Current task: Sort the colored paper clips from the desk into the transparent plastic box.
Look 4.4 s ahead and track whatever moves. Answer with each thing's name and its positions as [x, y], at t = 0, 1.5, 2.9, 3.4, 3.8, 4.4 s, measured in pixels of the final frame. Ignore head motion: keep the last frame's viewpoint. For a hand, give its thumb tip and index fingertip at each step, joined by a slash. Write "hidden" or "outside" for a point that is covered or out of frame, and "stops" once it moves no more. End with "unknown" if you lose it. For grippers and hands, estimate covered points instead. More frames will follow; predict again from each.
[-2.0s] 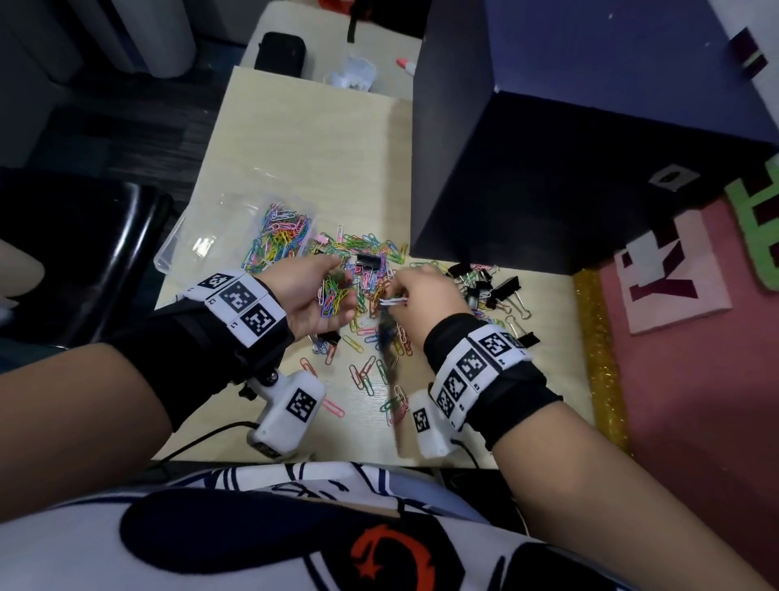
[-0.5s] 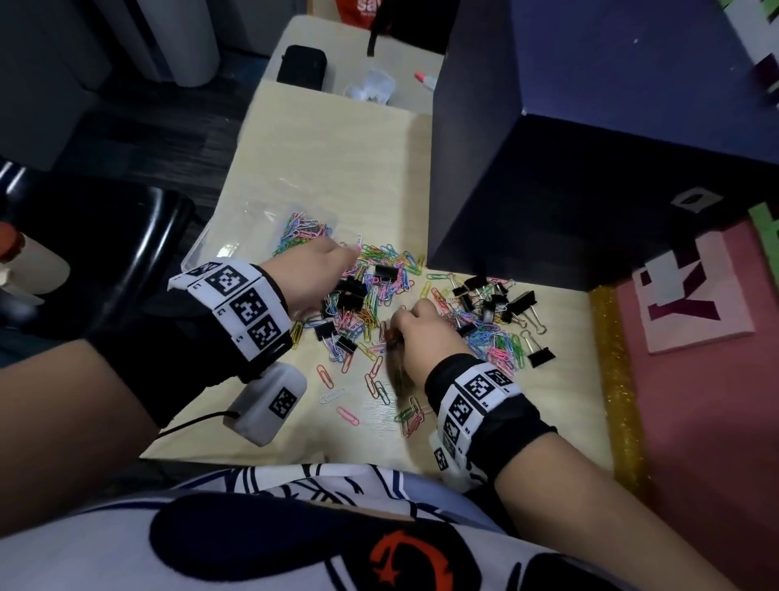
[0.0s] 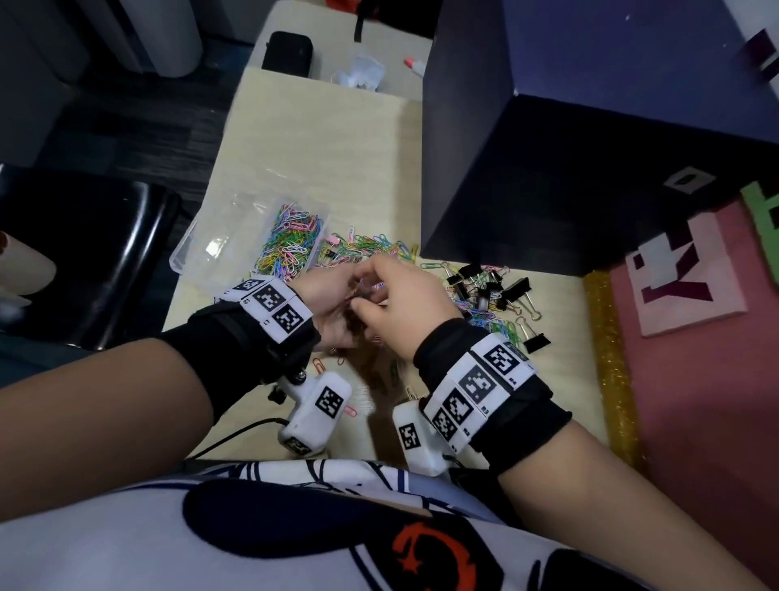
handful of colored paper clips: hidden hidden [322, 295] [291, 276] hidden hidden
black binder clip: hidden hidden hidden [375, 288] [422, 281] [439, 297]
left hand: [376, 274]/[387, 294] [358, 335]/[355, 303] [335, 269]/[336, 280] [305, 240]/[309, 255] [286, 187]/[301, 207] [400, 311]/[406, 295]
right hand: [355, 298]/[356, 275] [384, 263]/[369, 227] [392, 284]/[375, 267] [387, 286]/[374, 269] [416, 283]/[429, 265] [427, 304]/[439, 282]

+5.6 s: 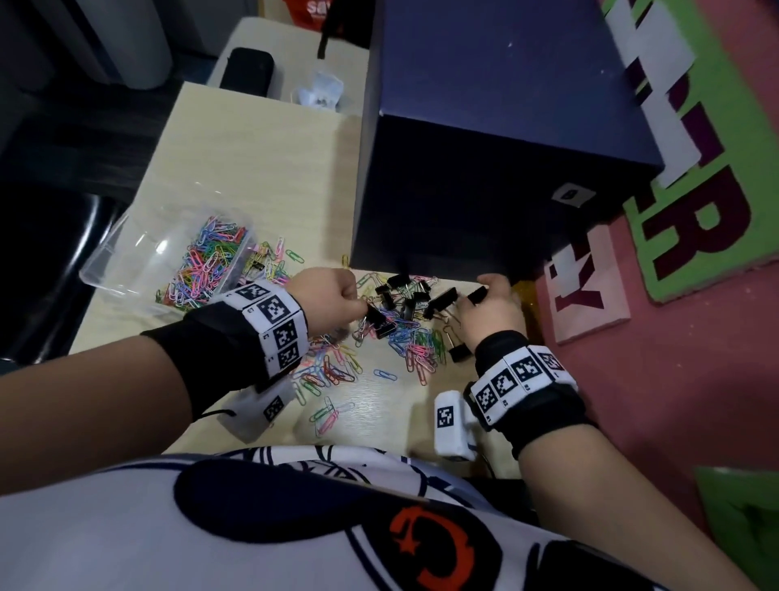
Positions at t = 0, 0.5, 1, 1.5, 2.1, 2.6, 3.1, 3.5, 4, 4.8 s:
black binder clip: [477, 295] [499, 305] stops
left hand: [360, 303]/[350, 307] [370, 335]/[379, 313] [352, 341]/[372, 329] [348, 341]/[369, 321] [356, 339]/[365, 324] [378, 331]/[379, 316] [388, 309]/[400, 295] [370, 310]/[380, 292] [381, 315]/[380, 288] [374, 303]/[362, 289]
right hand: [463, 294]/[478, 279] [468, 346]/[461, 327] [392, 346]/[394, 333] [424, 335]/[415, 308] [463, 318]/[461, 294] [438, 328]/[435, 322] [432, 324]/[436, 311] [436, 320]/[446, 307] [449, 345]/[445, 337] [403, 336]/[385, 323]

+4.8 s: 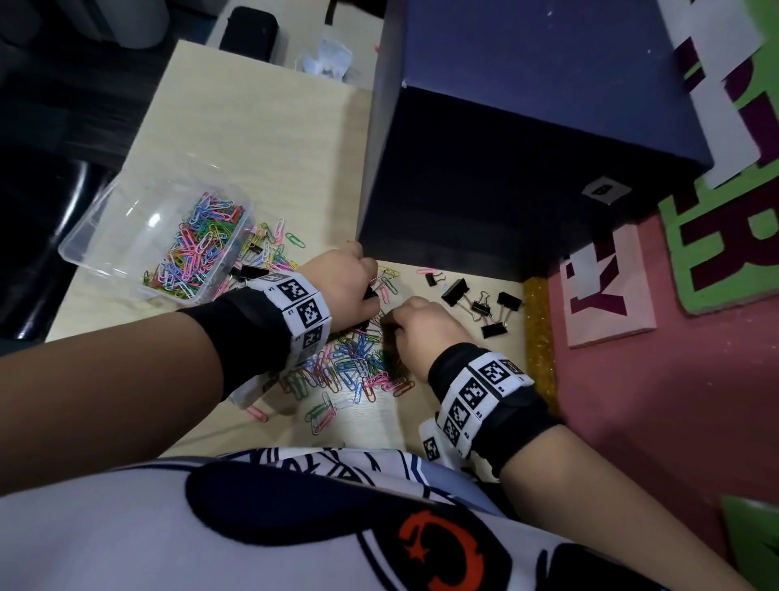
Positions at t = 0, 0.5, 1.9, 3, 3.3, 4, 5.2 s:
black binder clip: [370, 291] [372, 292] [367, 275] [404, 283] [412, 289] stops
black binder clip: hidden [421, 348] [421, 348] [443, 320] [462, 298] [452, 317] [450, 316]
left hand: [379, 296]/[366, 280] [382, 294]/[370, 277] [378, 275]/[363, 265] [420, 289]/[401, 268] [416, 296]/[421, 271] [383, 351]/[399, 341] [327, 419]/[362, 339]
right hand: [407, 331]/[388, 317] [468, 330]/[459, 284] [419, 323]/[406, 307] [450, 316]/[448, 328] [471, 292]/[468, 298] [463, 312]/[464, 300] [393, 385]/[397, 369]

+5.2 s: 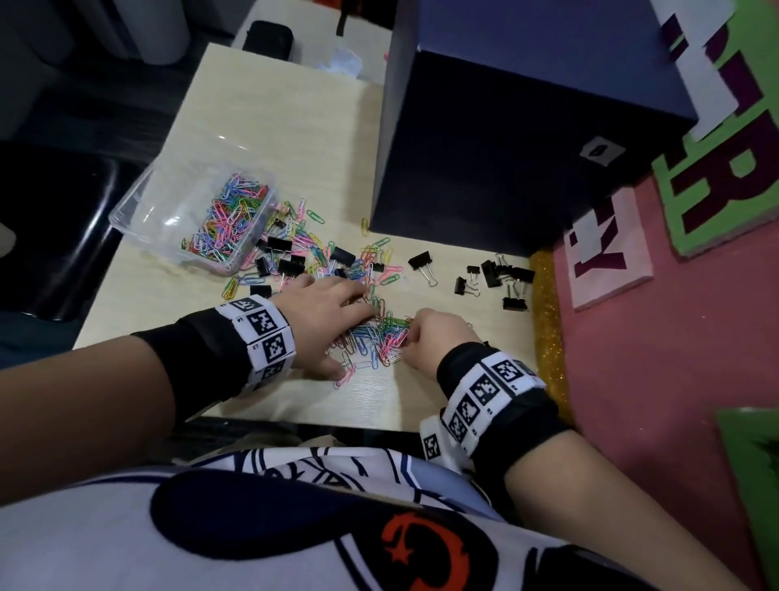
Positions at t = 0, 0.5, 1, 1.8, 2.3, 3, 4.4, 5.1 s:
black binder clip: [342, 257] [342, 257] [342, 257] [340, 255] [336, 267] hidden [381, 249] hidden
left hand: [349, 372]/[380, 302] [351, 355]/[371, 288] [309, 306]/[318, 279] [318, 279]/[350, 253] [318, 262]/[340, 247] [320, 267]/[318, 257] [362, 265]/[366, 228] [347, 293]/[369, 284]
right hand: [409, 346]/[412, 333] [383, 333]/[386, 297] [376, 280]/[360, 265] [350, 302]/[355, 272] [387, 260]/[388, 258] [356, 275]/[353, 263] [392, 251]/[389, 252] [377, 274]/[373, 264]

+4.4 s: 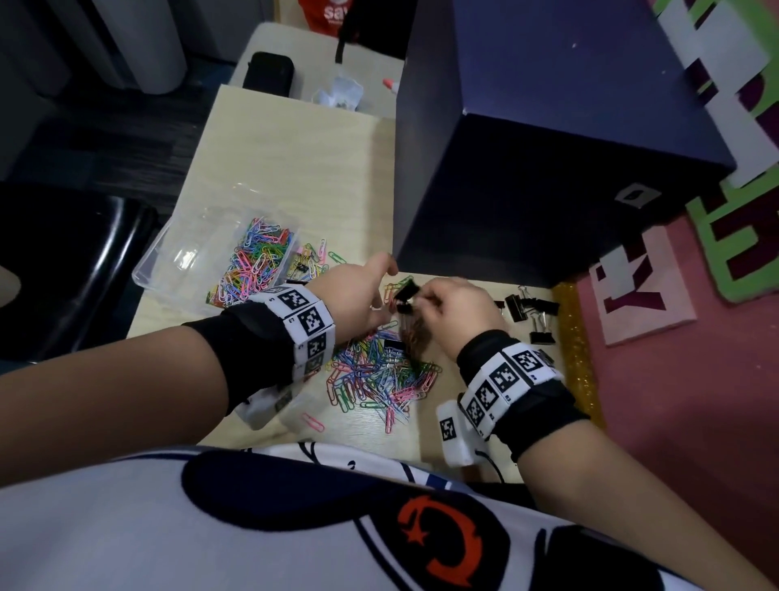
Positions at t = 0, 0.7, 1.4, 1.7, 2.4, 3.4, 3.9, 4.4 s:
transparent plastic box: [223, 256] [223, 256] [223, 256] [223, 256] [223, 256] [223, 256] [224, 245] [262, 240]
left hand: [391, 311]/[393, 273] [375, 339]/[396, 327] [365, 337]/[371, 336] [363, 303]/[371, 297] [364, 309]/[381, 290] [334, 289]/[338, 268] [280, 280]/[274, 268] [290, 298]/[294, 274]
right hand: [421, 295]/[417, 294] [404, 317]/[398, 305] [468, 295]/[472, 282] [398, 331]/[384, 327] [403, 333]/[405, 327] [412, 308]/[400, 271] [371, 296]/[363, 266] [348, 300]/[327, 269]

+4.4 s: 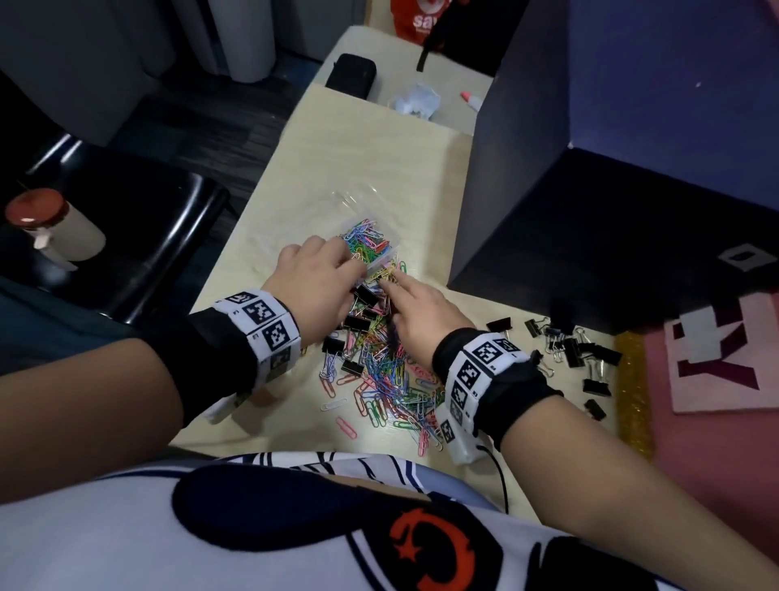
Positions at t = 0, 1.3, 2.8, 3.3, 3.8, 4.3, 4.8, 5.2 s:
transparent plastic box: [329, 239] [328, 256] [374, 264] [372, 263] [376, 264] [371, 270] stops
small bunch of colored paper clips: hidden [436, 359] [441, 305] hidden hidden hidden hidden hidden
left hand: [346, 300]/[354, 277] [401, 368]/[411, 336] [373, 310]/[382, 296] [378, 329]/[384, 312] [380, 313]/[364, 283] [406, 398]/[419, 344] [402, 359]/[407, 351] [413, 368]/[422, 349]
right hand: [400, 311]/[384, 276] [431, 379]/[428, 344] [416, 314]/[423, 304] [426, 285]/[423, 256] [432, 345]/[430, 324] [459, 333]/[453, 328] [449, 351]/[438, 333] [488, 323]/[487, 316]

